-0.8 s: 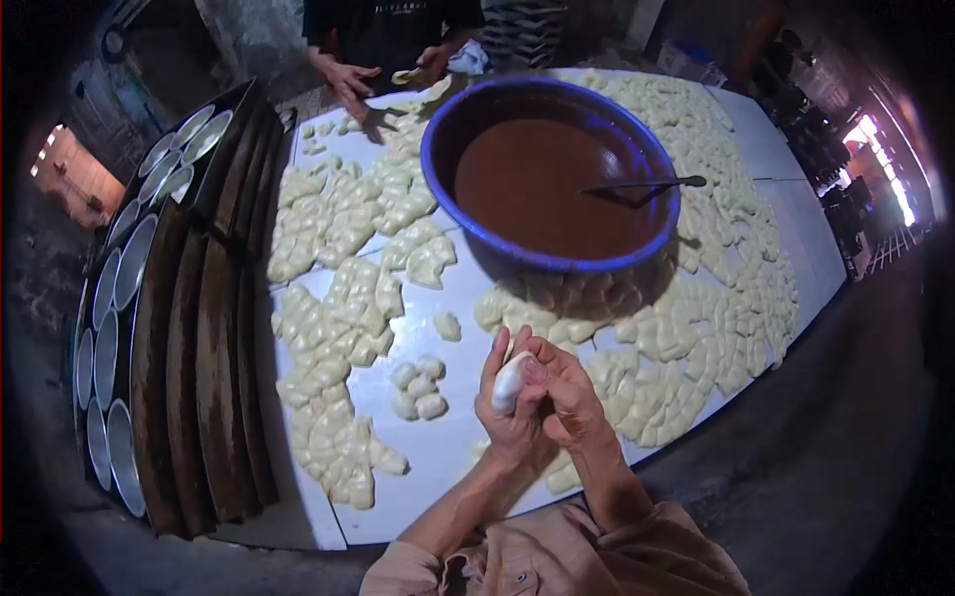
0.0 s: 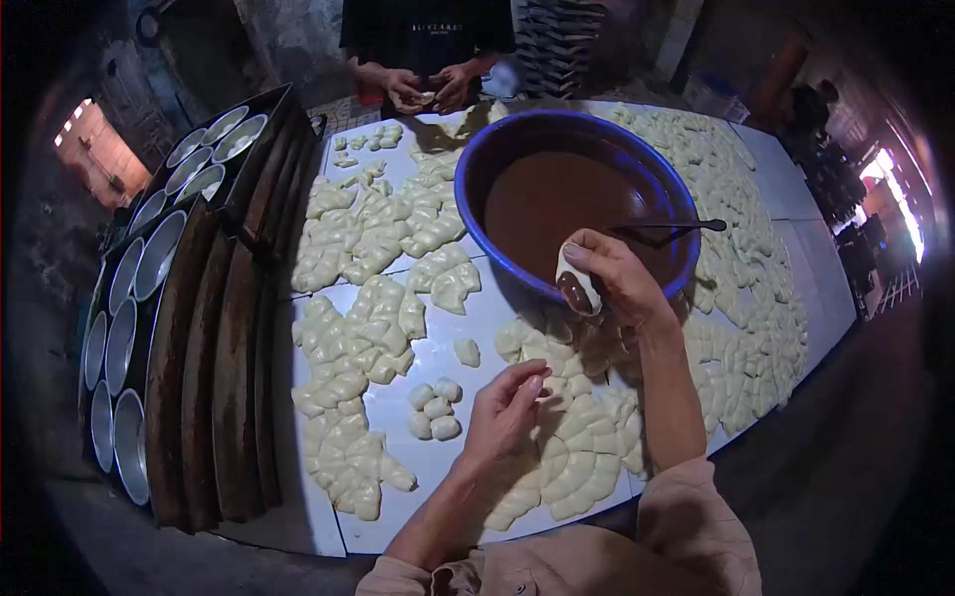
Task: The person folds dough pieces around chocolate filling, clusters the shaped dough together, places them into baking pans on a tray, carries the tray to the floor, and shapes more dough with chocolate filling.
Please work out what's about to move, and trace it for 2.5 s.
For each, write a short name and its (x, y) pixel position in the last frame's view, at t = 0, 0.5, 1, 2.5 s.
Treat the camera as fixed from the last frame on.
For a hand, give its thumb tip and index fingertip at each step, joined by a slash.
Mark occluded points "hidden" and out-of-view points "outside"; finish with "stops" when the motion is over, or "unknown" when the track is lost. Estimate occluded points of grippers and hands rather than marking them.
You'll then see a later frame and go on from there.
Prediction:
chocolate-filled dough piece: (577, 283) (477, 374) (460, 408) (452, 409)
left hand: (535, 379)/(541, 365) (461, 385)/(466, 375) (447, 388)/(454, 379) (442, 445)/(385, 394)
right hand: (566, 252)/(564, 263) (487, 407)/(484, 363) (466, 414)/(456, 397) (454, 400)/(463, 365)

